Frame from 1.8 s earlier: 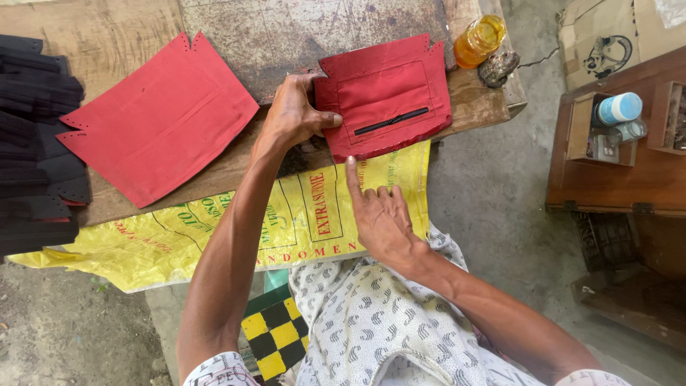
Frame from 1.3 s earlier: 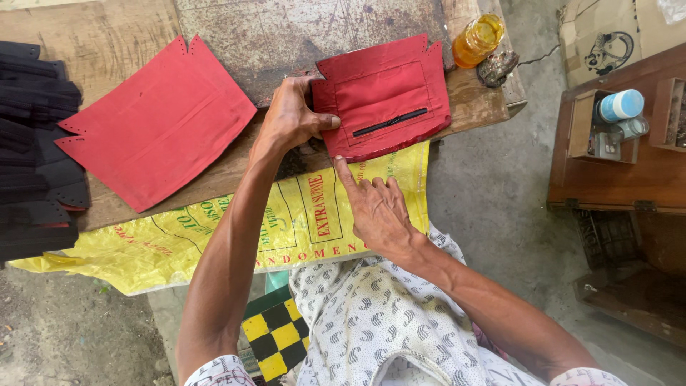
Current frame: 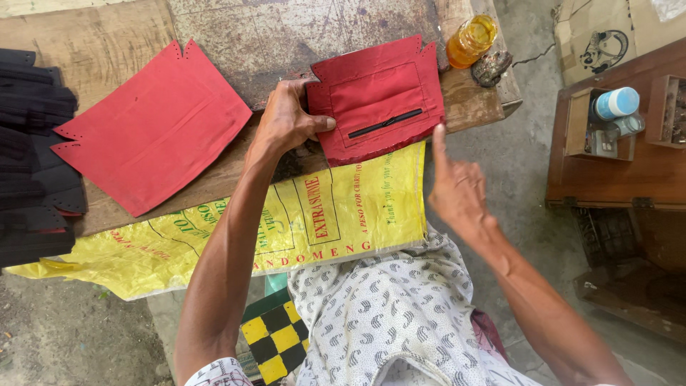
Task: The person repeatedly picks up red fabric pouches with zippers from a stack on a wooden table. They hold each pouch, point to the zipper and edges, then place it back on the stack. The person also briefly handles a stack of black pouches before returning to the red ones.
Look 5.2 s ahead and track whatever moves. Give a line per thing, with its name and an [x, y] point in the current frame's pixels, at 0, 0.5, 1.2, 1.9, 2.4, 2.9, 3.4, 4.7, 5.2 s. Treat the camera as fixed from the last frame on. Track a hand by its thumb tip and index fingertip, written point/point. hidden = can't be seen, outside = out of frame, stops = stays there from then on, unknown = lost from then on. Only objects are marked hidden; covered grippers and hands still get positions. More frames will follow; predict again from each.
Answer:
red fabric pouch panel with black zipper: [376, 102] [376, 102] [374, 101] [375, 101] [376, 99] outside outside stops
plain red fabric pouch panel: [154, 128] [154, 128] [154, 128] [154, 128] [154, 128] [154, 128] [154, 128] [154, 128] [175, 119]
left hand: [332, 122]/[330, 99] [331, 123]/[330, 101] [331, 122]/[328, 102] [328, 112]/[330, 96] [332, 107]/[331, 95] [256, 18]/outside outside [170, 107]/[114, 47] [164, 103]/[118, 44]
right hand: [445, 180]/[441, 126] [415, 199]/[409, 141] [364, 210]/[334, 161] [450, 167]/[448, 120] [448, 178]/[443, 119] [477, 140]/[487, 101] [430, 115]/[438, 78] [425, 114]/[426, 77] [420, 126]/[433, 80]

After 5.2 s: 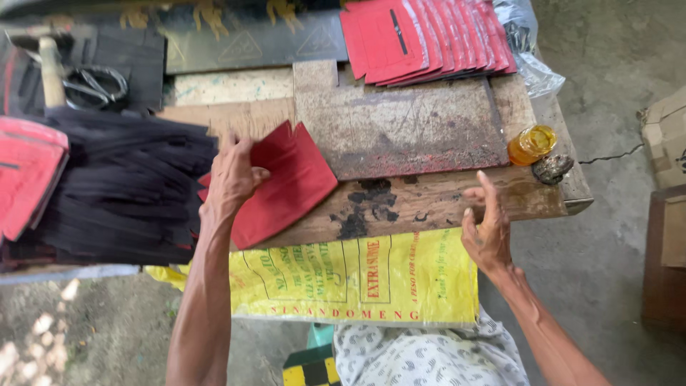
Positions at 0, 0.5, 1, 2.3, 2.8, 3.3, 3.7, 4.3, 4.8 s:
plain red fabric pouch panel: [274, 184] [383, 202] [392, 185] [380, 146] [378, 143] [378, 141] [377, 142] [377, 144] [370, 137]
left hand: [270, 174]/[252, 136] [347, 190]/[355, 161] [366, 131]/[375, 122] [349, 69]/[350, 76] [348, 70]/[346, 70] [347, 70]/[343, 62] [346, 70]/[343, 58] [346, 70]/[341, 62] [334, 117]/[315, 98]
right hand: [468, 209]/[480, 171] [435, 206]/[471, 158] [459, 114]/[487, 64] [431, 95]/[429, 51] [428, 98]/[427, 55] [454, 94]/[465, 53] [449, 96]/[448, 55] [455, 91]/[460, 55] [453, 138]/[468, 101]

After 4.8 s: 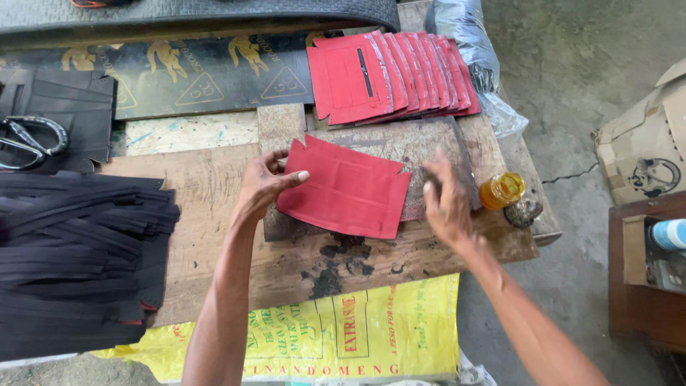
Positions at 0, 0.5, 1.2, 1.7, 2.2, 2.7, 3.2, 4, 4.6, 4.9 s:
plain red fabric pouch panel: [345, 189] [372, 196] [406, 226] [407, 229] [412, 230] stops
left hand: [306, 171]/[286, 148] [327, 198]/[327, 180] [368, 237]/[364, 219] [371, 238]/[367, 218] [378, 239]/[373, 216] stops
right hand: [431, 185]/[442, 149] [538, 211]/[535, 186] [535, 205]/[505, 181] [544, 205]/[517, 184] [534, 262]/[536, 244] [492, 297]/[500, 254] [474, 306]/[480, 258] [457, 318]/[435, 277] [470, 308]/[451, 270] [489, 303]/[467, 266]

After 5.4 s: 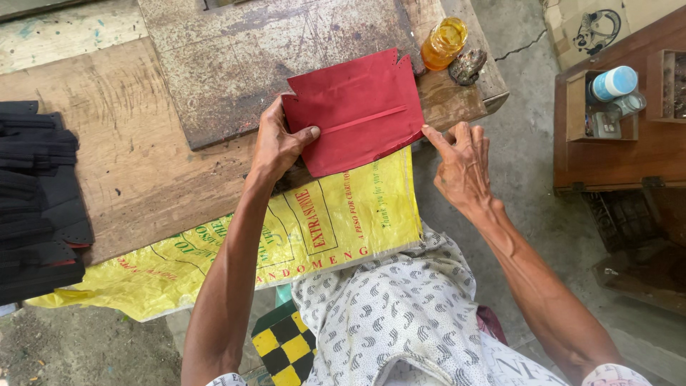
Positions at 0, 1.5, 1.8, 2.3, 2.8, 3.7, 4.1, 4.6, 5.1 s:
left hand: [321, 129]/[312, 99] [320, 128]/[312, 101] [320, 129]/[312, 101] [319, 128]/[311, 102] [320, 128]/[311, 102] [313, 134]/[314, 99] [320, 145]/[317, 99] stops
right hand: [452, 159]/[428, 129] [449, 163]/[426, 130] [436, 175]/[410, 143] [410, 188]/[385, 156] [450, 161]/[427, 132] [494, 37]/[463, 27] [514, 53]/[488, 55] [442, 64]/outside [402, 189]/[398, 142]

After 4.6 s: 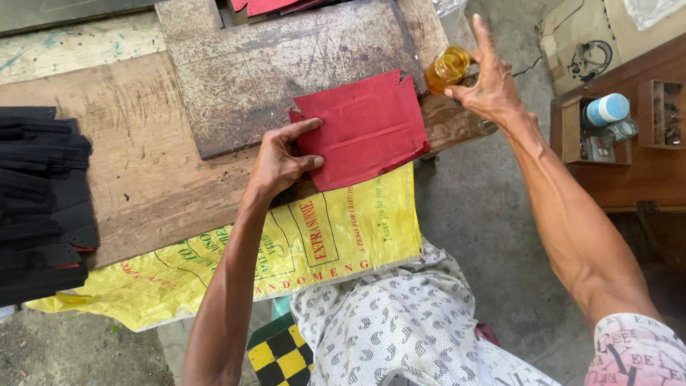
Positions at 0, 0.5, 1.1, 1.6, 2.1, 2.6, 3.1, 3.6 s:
right hand: [441, 92]/[477, 11] [402, 207]/[399, 162] [374, 229]/[378, 176] [374, 233]/[370, 179] [366, 235]/[359, 182] [358, 237]/[330, 190] [354, 236]/[322, 189] [397, 226]/[392, 171]

